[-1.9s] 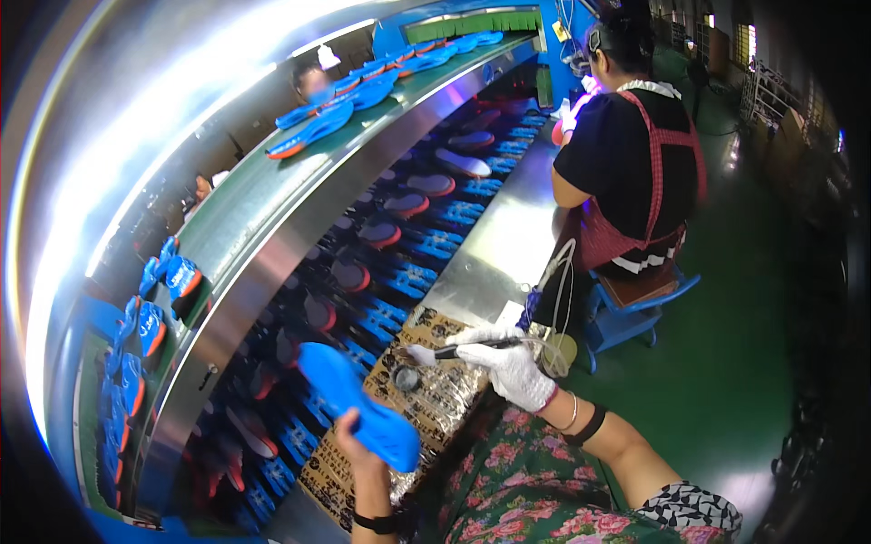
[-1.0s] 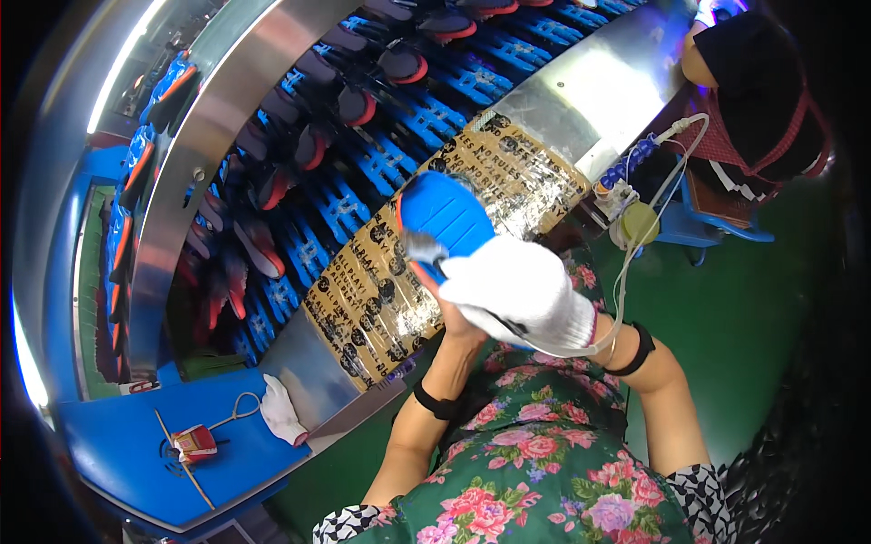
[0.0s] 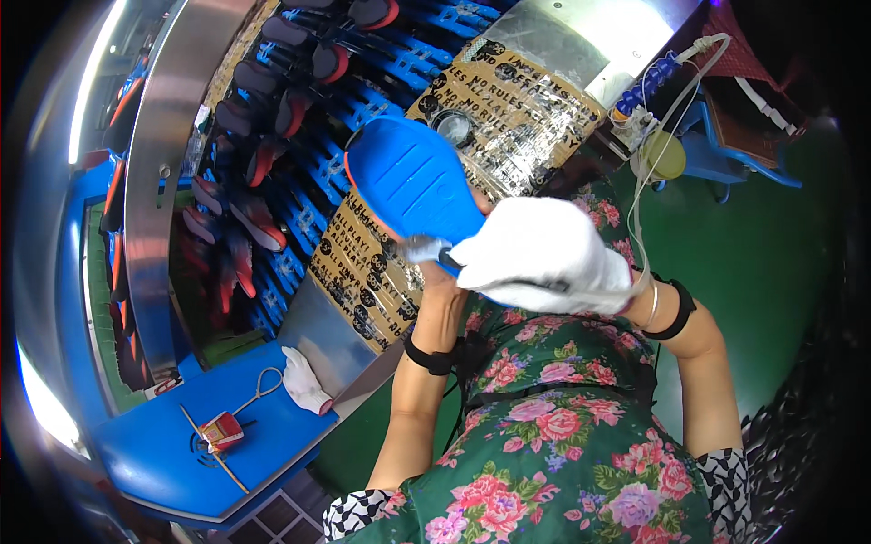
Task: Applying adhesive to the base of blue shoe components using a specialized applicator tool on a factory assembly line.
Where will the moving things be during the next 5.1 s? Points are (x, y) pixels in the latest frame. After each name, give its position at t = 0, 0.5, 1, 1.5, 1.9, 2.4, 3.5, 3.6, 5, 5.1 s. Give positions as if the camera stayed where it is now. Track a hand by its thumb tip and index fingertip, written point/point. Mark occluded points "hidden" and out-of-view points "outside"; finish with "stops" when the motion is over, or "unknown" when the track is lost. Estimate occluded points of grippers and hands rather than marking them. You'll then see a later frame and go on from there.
glue applicator brush with hose: (474, 262) (485, 244) (485, 289) (485, 271) (484, 286) (518, 238) (501, 207) (501, 206) (497, 225) (495, 217)
blue shoe sole: (433, 204) (412, 199) (402, 192) (402, 186) (435, 187) (436, 176) (460, 225) (462, 224) (431, 197) (426, 197)
left hand: (371, 221)/(443, 172) (352, 220)/(437, 165) (338, 210)/(426, 170) (330, 189)/(419, 146) (356, 168)/(462, 151) (388, 160)/(464, 147) (408, 247)/(496, 202) (412, 241)/(503, 200) (403, 221)/(453, 167) (387, 219)/(457, 159)
right hand: (492, 273)/(478, 259) (498, 276)/(492, 263) (500, 300)/(492, 290) (499, 294)/(492, 286) (503, 312)/(490, 308) (521, 245)/(513, 234) (515, 224)/(510, 199) (517, 221)/(511, 197) (501, 237)/(502, 228) (504, 247)/(496, 230)

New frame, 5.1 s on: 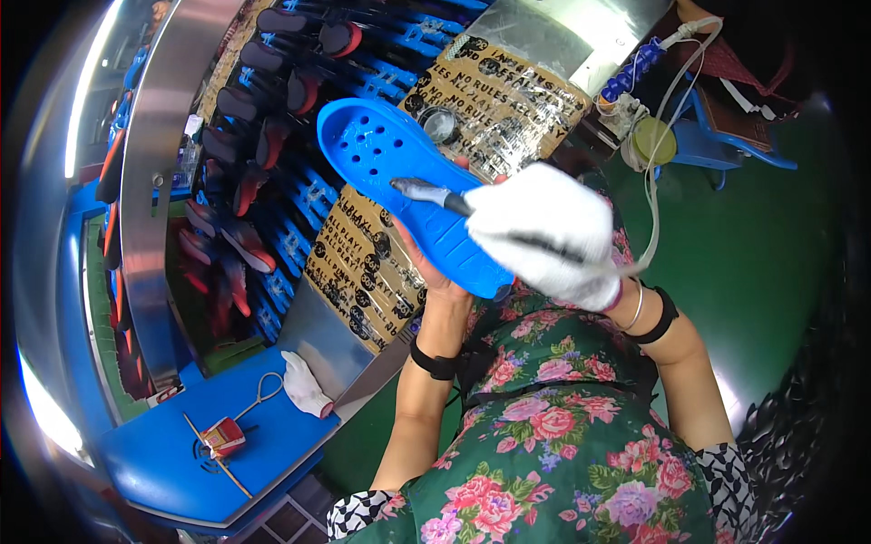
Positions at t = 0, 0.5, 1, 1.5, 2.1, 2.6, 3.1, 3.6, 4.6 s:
glue applicator brush with hose: (479, 212) (481, 289) (485, 272) (495, 313) (499, 280) (510, 217) (557, 139) (508, 179) (540, 142)
blue shoe sole: (415, 197) (401, 189) (403, 178) (421, 172) (460, 176) (451, 169) (292, 184) (117, 120) (117, 120)
left hand: (378, 221)/(444, 159) (363, 214)/(433, 148) (356, 212)/(440, 142) (367, 208)/(452, 144) (394, 199)/(485, 164) (398, 185)/(469, 163) (248, 287)/(334, 148) (96, 149)/(143, 106) unknown
right hand: (490, 242)/(481, 225) (497, 306)/(484, 299) (506, 297)/(488, 289) (508, 331)/(501, 319) (518, 304)/(506, 295) (518, 232)/(514, 214) (578, 151)/(569, 129) (514, 178)/(507, 166) (543, 143)/(538, 134)

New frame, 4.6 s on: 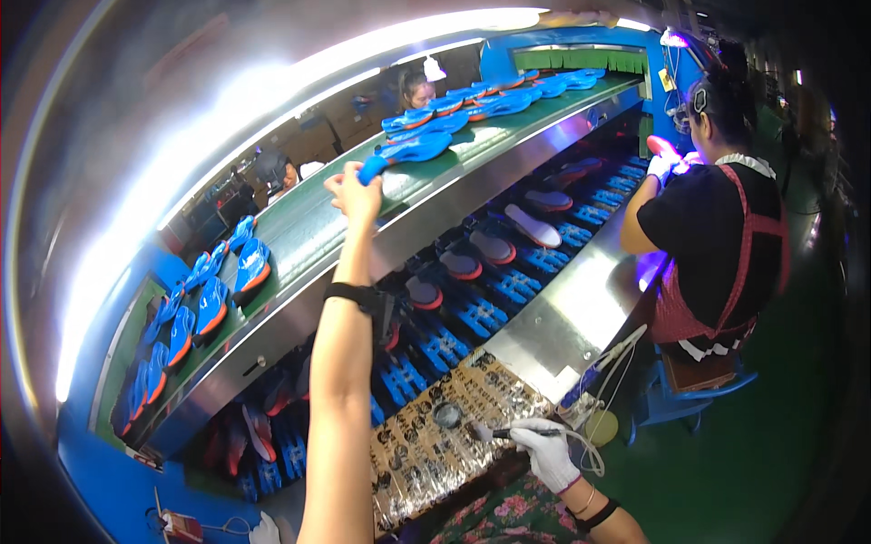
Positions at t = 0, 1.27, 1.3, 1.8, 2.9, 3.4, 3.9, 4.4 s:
glue applicator brush with hose: (514, 432) (447, 446) (447, 448) (419, 471) (442, 495) (448, 497) (459, 497) (456, 520)
blue shoe sole: (406, 152) (435, 467) (438, 469) (425, 452) (418, 465) (407, 458) (409, 456) (412, 451)
left hand: (373, 181)/(359, 167) (384, 461)/(427, 438) (386, 461)/(425, 436) (395, 473)/(442, 447) (373, 472)/(438, 455) (364, 461)/(435, 455) (359, 457)/(421, 449) (357, 437)/(425, 431)
right hand: (516, 433)/(514, 427) (451, 454)/(448, 438) (451, 455)/(448, 439) (422, 487)/(412, 474) (447, 506)/(444, 497) (453, 511)/(449, 504) (461, 507)/(463, 496) (458, 529)/(452, 523)

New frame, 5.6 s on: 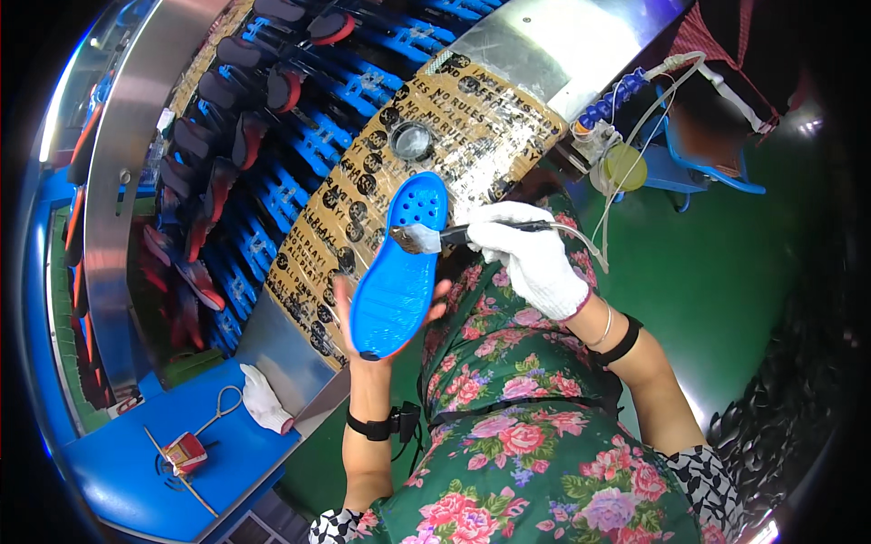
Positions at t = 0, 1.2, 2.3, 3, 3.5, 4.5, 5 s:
glue applicator brush with hose: (470, 234) (432, 225) (454, 303) (471, 316) (468, 291) (547, 161) (500, 180)
blue shoe sole: (400, 269) (407, 236) (370, 203) (380, 193) (414, 183) (205, 208) hidden
left hand: (336, 279)/(407, 246) (386, 261)/(437, 213) (326, 228)/(402, 161) (332, 219)/(418, 165) (342, 193)/(432, 163) (198, 325)/(261, 181) (90, 110)/(144, 27)
right hand: (480, 233)/(469, 219) (452, 258)/(441, 238) (461, 314)/(455, 308) (478, 332)/(477, 323) (481, 313)/(477, 305) (563, 169)/(548, 151) (508, 180)/(501, 166)

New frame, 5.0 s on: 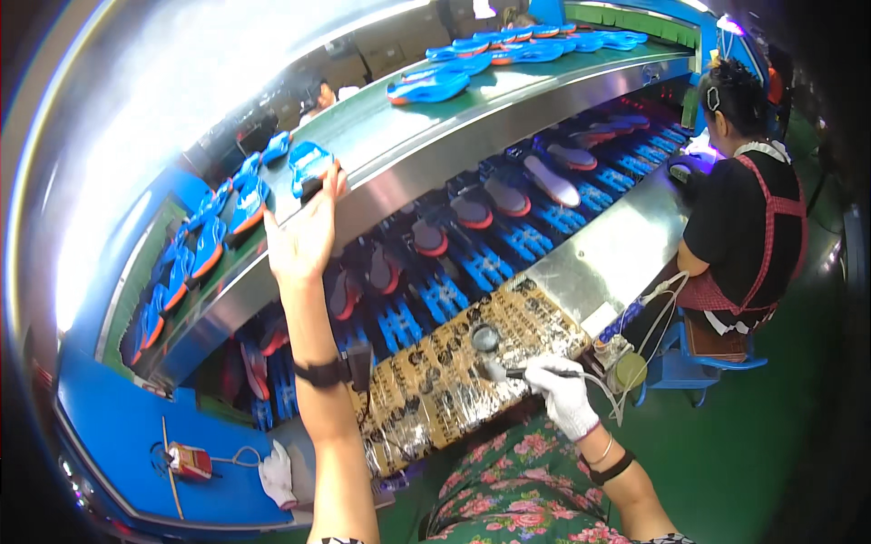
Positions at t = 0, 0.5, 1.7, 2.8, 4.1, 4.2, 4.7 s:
glue applicator brush with hose: (528, 373) (512, 371) (527, 348) (481, 351) (475, 383) (474, 383) (472, 406)
blue shoe sole: (429, 88) (429, 88) (380, 174) (466, 377) hidden hidden (452, 372)
left hand: (269, 197)/(327, 168) (272, 190)/(222, 159) (303, 236)/(314, 201) (416, 374)/(450, 357) unknown
right hand: (533, 373)/(530, 363) (514, 373)/(511, 364) (531, 350)/(530, 342) (479, 364)/(480, 348) (481, 401)/(477, 386) (478, 408)/(471, 395) (475, 424)/(471, 413)

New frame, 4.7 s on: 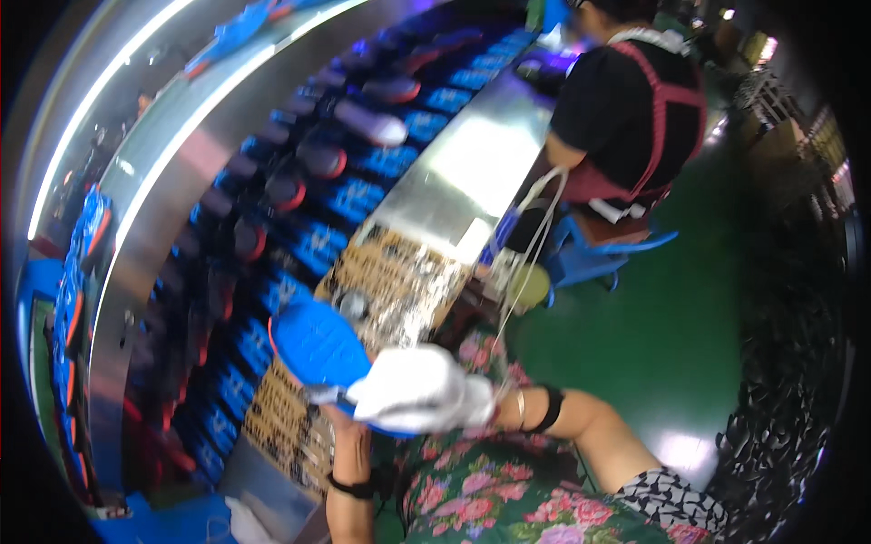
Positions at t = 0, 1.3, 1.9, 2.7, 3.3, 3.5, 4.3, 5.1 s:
glue applicator brush with hose: (365, 400) (385, 422) (390, 419) (411, 380) (395, 377) (394, 365) (364, 395) (384, 384)
blue shoe sole: (333, 360) (312, 362) (313, 359) (336, 346) (361, 413) (369, 389) (364, 371) (322, 355)
left hand: (294, 385)/(324, 339) (267, 385)/(329, 354) (257, 369)/(325, 333) (304, 337)/(351, 323) (314, 436)/(359, 401) (333, 432)/(378, 378) (347, 403)/(385, 362) (302, 388)/(347, 328)
right hand: (379, 418)/(366, 409) (401, 434)/(390, 430) (411, 435)/(393, 431) (416, 383)/(408, 375) (402, 377)/(393, 366) (404, 373)/(394, 356) (385, 408)/(368, 400) (392, 395)/(392, 387)

